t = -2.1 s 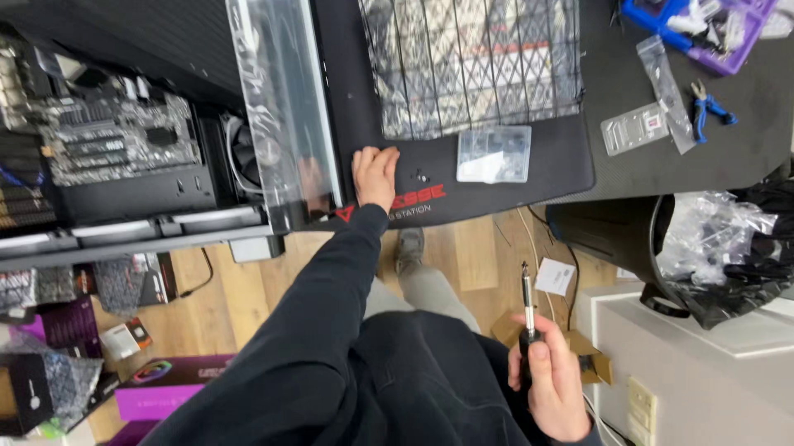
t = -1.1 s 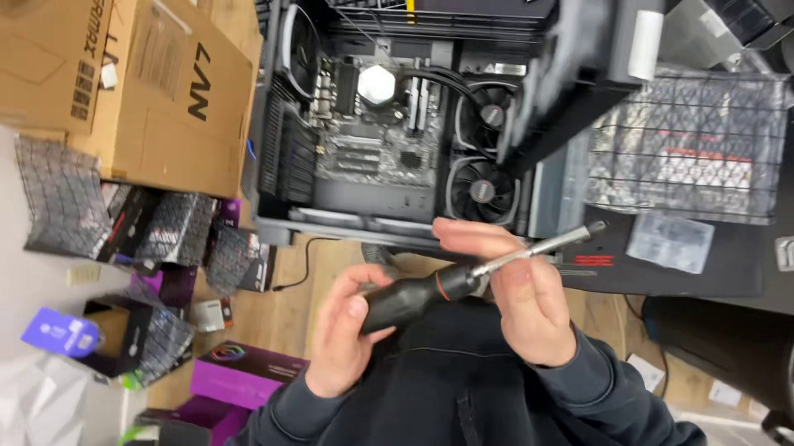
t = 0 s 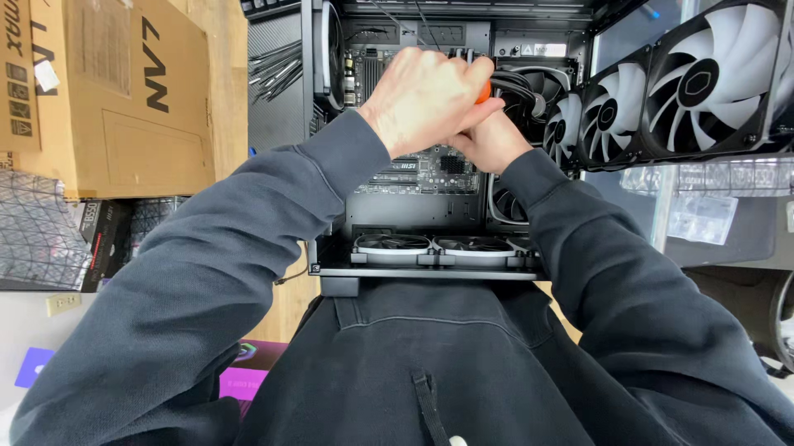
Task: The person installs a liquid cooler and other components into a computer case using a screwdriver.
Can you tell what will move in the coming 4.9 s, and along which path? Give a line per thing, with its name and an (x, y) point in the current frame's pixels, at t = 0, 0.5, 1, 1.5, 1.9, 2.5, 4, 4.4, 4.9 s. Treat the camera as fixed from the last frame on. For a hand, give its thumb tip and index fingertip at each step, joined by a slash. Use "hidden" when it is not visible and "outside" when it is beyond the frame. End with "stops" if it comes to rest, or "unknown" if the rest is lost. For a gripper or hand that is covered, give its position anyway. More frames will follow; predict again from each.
black and orange screwdriver: (481, 94) (477, 98) (472, 108) (465, 126) (461, 140) hidden hidden hidden (462, 120)
left hand: (502, 105)/(465, 82) (497, 110)/(467, 81) (499, 117)/(460, 90) (455, 126)/(461, 100) (459, 139)/(476, 107) (461, 141)/(459, 107) (452, 139)/(451, 103) (459, 142)/(454, 113) (452, 151)/(447, 126)
right hand: (441, 137)/(449, 137) (438, 140)/(439, 120) (438, 142)/(442, 122) (438, 145)/(446, 142) (446, 140)/(448, 145) (445, 117)/(436, 119) (435, 145)/(436, 142) (435, 147)/(455, 143) (684, 418)/(638, 397)

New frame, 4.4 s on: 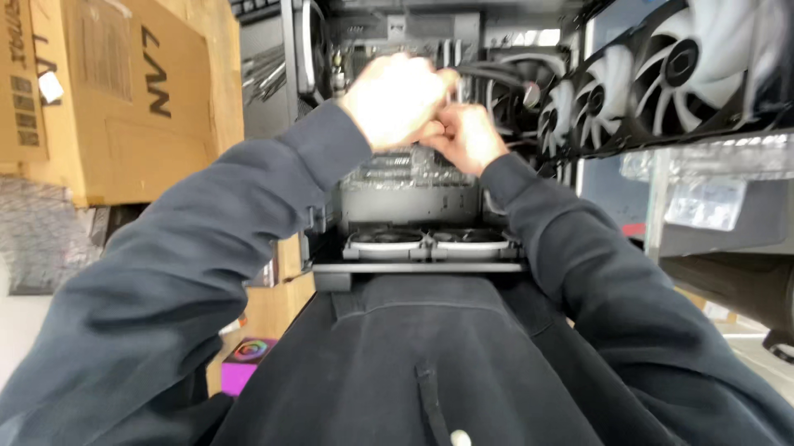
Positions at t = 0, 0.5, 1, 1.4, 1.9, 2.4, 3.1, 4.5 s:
black and orange screwdriver: hidden (446, 110) (443, 135) (376, 141) (294, 195) (378, 251) (412, 274) (421, 177)
small black screw: hidden hidden (629, 219) hidden hidden hidden (567, 251) hidden
left hand: (445, 132)/(440, 103) (439, 142)/(433, 117) (421, 151)/(427, 143) (350, 162)/(348, 131) (264, 222)/(252, 205) (325, 275)/(323, 241) (358, 306)/(352, 263) (412, 191)/(409, 169)
right hand: (425, 139)/(446, 134) (667, 402)/(623, 382) (626, 230)/(634, 223) (629, 218)/(629, 220) (710, 264)/(707, 271) (572, 270)/(552, 284) (578, 252)/(545, 245) (645, 213)/(704, 181)

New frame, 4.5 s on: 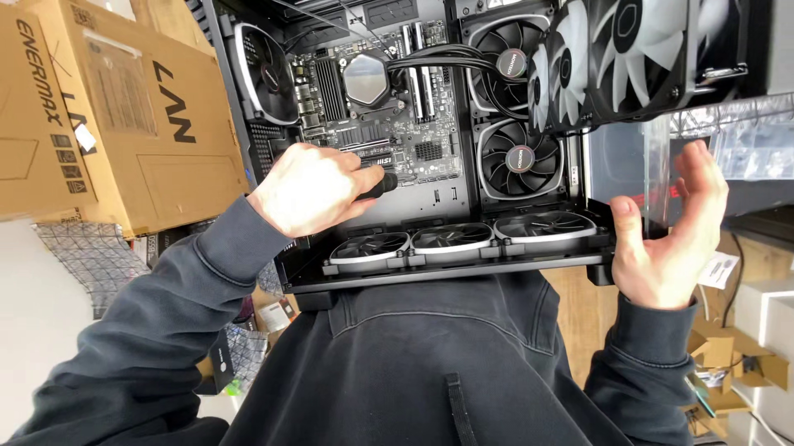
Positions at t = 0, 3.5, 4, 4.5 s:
black and orange screwdriver: (378, 185) (398, 195) (396, 196) (411, 199)
left hand: (372, 201)/(364, 179) (386, 213)/(393, 189) (394, 216)/(397, 198) (385, 221)/(397, 204)
right hand: (623, 196)/(691, 151) (640, 218)/(675, 182) (641, 214)/(675, 178) (646, 215)/(678, 180)

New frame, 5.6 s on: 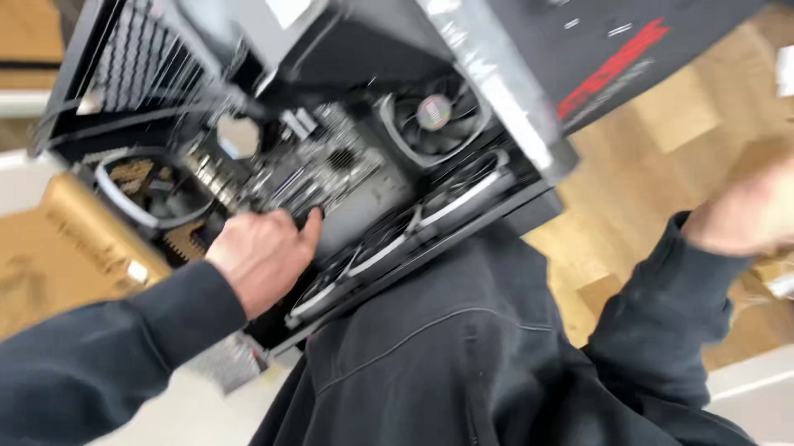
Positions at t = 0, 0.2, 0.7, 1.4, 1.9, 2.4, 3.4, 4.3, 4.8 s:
black and orange screwdriver: (306, 217) (302, 222) (224, 294) (191, 333) (216, 328) (245, 344) (189, 320) (148, 85) (169, 68)
thin black cooler cables: (124, 119) (124, 119) (124, 119) (124, 119) (124, 119) (124, 119) (124, 119) (255, 168) (269, 162)
left hand: (286, 241)/(318, 207) (286, 244)/(312, 210) (230, 340)/(207, 293) (214, 373)/(184, 345) (234, 374)/(204, 338) (253, 383)/(229, 359) (185, 378)/(188, 323) (158, 100)/(139, 78) (177, 85)/(160, 61)
right hand: (788, 155)/(778, 162) (720, 72)/(725, 31) (615, 22)/(628, 21) outside/(772, 0) (273, 279)/(288, 270) (280, 207)/(260, 233) (157, 138)/(119, 50) (254, 246)/(288, 230) (262, 244)/(293, 229)

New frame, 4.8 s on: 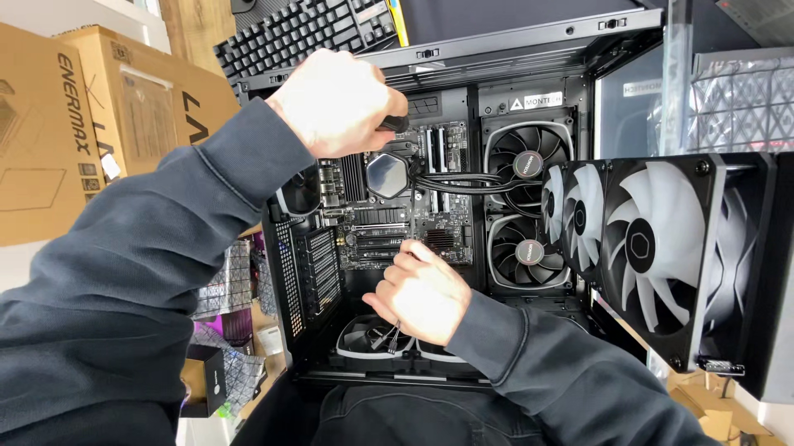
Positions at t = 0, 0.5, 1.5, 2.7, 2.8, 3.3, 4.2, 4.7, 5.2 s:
black and orange screwdriver: (395, 123) (404, 122) (394, 130) (406, 131) stops
thin black cooler cables: (412, 235) (412, 234) (406, 244) stops
left hand: (390, 138)/(390, 112) (395, 134)/(394, 109) (390, 125)/(384, 142) (395, 146)/(402, 126) (391, 148)/(395, 129) (392, 138)/(386, 139) (407, 133)/(409, 122) (384, 147)/(385, 143) (361, 130)/(362, 138)
right hand: (364, 296)/(396, 299) (366, 294)/(397, 297) (360, 303)/(392, 303) (360, 310)/(390, 310) (360, 311)/(389, 311) (362, 311)/(389, 314) (363, 311)/(394, 313) (365, 311)/(390, 313) (363, 309)/(382, 317)

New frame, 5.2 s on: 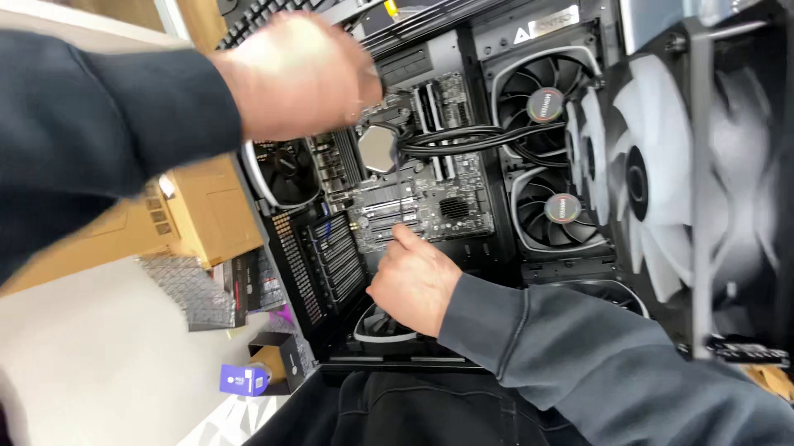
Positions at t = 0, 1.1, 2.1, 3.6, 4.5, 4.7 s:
black and orange screwdriver: (377, 87) hidden (385, 94) (263, 333) (356, 393) (356, 396)
small black screw: hidden hidden hidden hidden (500, 333) (482, 357)
left hand: (322, 95)/(326, 104) (327, 70)/(321, 91) (366, 95)/(354, 88) (262, 371)/(243, 336) (320, 424)/(318, 390) (321, 429)/(318, 394)
right hand: (368, 286)/(391, 292) (381, 281)/(395, 293) (378, 285)/(393, 299) outside (506, 337)/(538, 314) (508, 338)/(542, 334)

